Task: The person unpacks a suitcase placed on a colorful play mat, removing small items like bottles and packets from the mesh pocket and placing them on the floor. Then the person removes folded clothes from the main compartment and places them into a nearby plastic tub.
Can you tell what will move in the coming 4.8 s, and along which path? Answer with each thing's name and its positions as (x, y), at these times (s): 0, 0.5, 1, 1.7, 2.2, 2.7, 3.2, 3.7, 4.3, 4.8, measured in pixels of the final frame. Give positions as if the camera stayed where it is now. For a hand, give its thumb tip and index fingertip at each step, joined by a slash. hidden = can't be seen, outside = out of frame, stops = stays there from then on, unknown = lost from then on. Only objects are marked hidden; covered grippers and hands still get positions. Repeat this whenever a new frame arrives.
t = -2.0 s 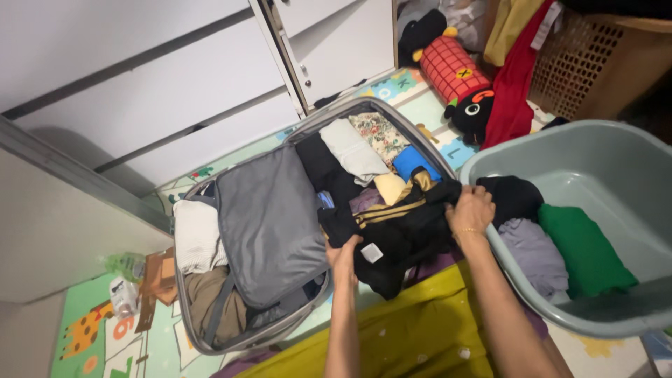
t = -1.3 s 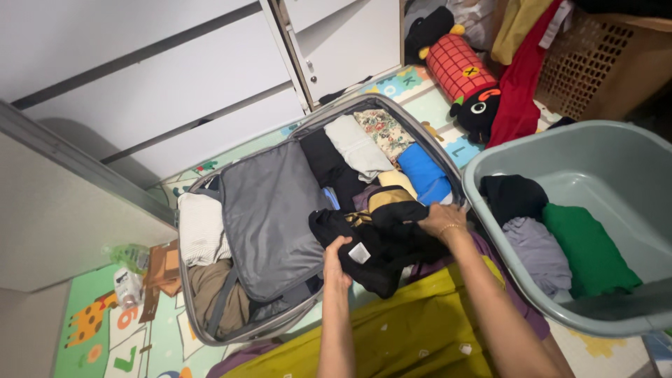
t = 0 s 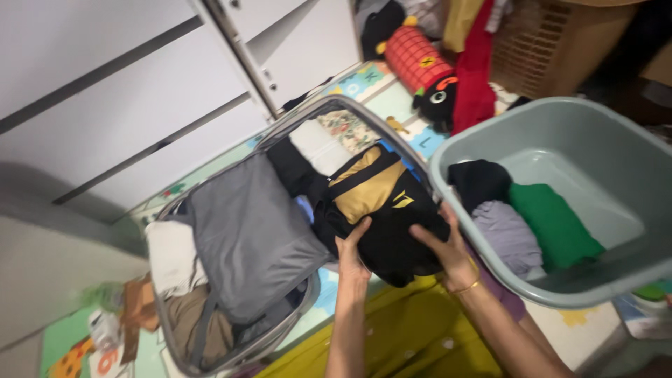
black and gold garment: (380, 215) (496, 179) (555, 147) (525, 153) (517, 170) stops
left hand: (369, 222)/(357, 204) (468, 184)/(446, 171) (496, 226)/(492, 192) (495, 223)/(491, 194) (468, 224)/(447, 197) (371, 233)/(371, 226) (344, 241)/(343, 236) (342, 240)/(338, 233) (345, 243)/(340, 235) (346, 243)/(329, 225)
right hand: (417, 231)/(430, 204) (502, 209)/(492, 204) (559, 165)/(571, 156) (496, 174)/(504, 151) (449, 186)/(461, 167) (367, 218)/(367, 205) (342, 231)/(351, 203) (336, 232)/(348, 202) (341, 232)/(353, 194) (345, 230)/(348, 197)

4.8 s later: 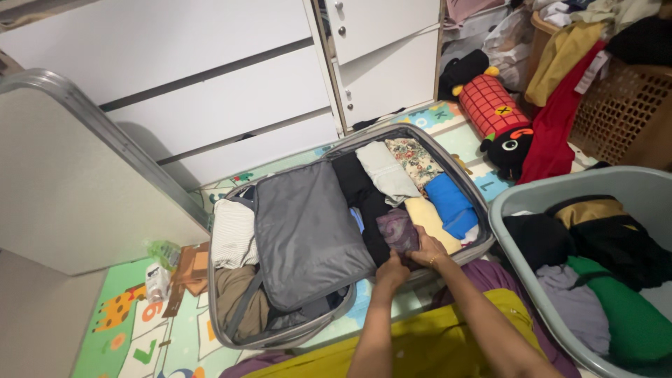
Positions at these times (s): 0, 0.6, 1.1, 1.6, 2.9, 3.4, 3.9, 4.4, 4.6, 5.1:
purple patterned folded garment: (398, 230) (396, 230) (393, 227) (391, 228) (403, 229) (408, 231) (447, 226) (564, 269) (588, 295) (577, 304)
left hand: (405, 268)/(391, 246) (404, 254)/(395, 242) (402, 248)/(396, 247) (394, 247)/(391, 241) (414, 249)/(395, 241) (408, 247)/(400, 239) (445, 246)/(439, 239) (567, 300)/(538, 290) (589, 322)/(570, 297) (584, 340)/(593, 317)
right hand: (408, 255)/(417, 225) (409, 253)/(415, 223) (404, 251)/(413, 222) (404, 247)/(409, 225) (412, 239)/(425, 227) (417, 238)/(426, 228) (465, 236)/(454, 231) (594, 278)/(582, 270) (613, 295)/(603, 291) (593, 317)/(592, 318)

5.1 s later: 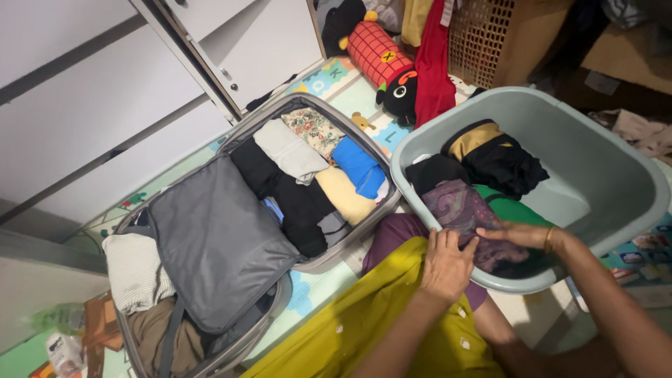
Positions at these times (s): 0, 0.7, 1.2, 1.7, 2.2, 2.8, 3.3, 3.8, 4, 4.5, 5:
pale yellow folded cloth: (344, 194) (344, 194) (344, 194) (344, 194) (344, 194) (331, 201) (329, 210) (318, 206) (308, 205) (302, 202) (354, 178)
left hand: (473, 259)/(476, 236) (471, 260)/(472, 240) (442, 250)/(420, 216) (388, 241)/(382, 219) (349, 227)/(332, 215) (350, 235)/(334, 216) (348, 226)/(326, 216) (328, 217)/(323, 211) (316, 211)/(305, 211) (307, 211)/(307, 206) (347, 183)/(351, 177)
right hand: (482, 231)/(486, 229) (477, 225)/(480, 195) (417, 223)/(419, 199) (344, 231)/(344, 209) (333, 210)/(337, 196) (326, 214)/(344, 181) (320, 200)/(345, 192) (318, 203)/(321, 203) (313, 204)/(314, 199) (305, 203)/(308, 193) (358, 176)/(362, 165)

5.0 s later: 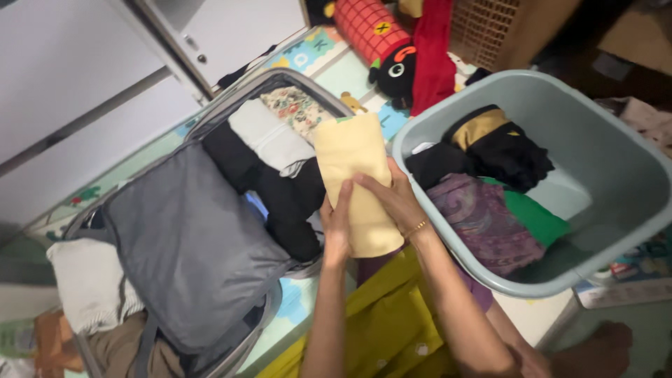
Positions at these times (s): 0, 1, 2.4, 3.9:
pale yellow folded cloth: (357, 184) (567, 171) (579, 176) (579, 185)
left hand: (345, 184)/(348, 174) (505, 169)/(501, 163) (534, 243)/(534, 213) (506, 232)/(494, 196)
right hand: (359, 177)/(362, 162) (537, 198)/(551, 154) (576, 190)/(577, 164) (500, 206)/(487, 177)

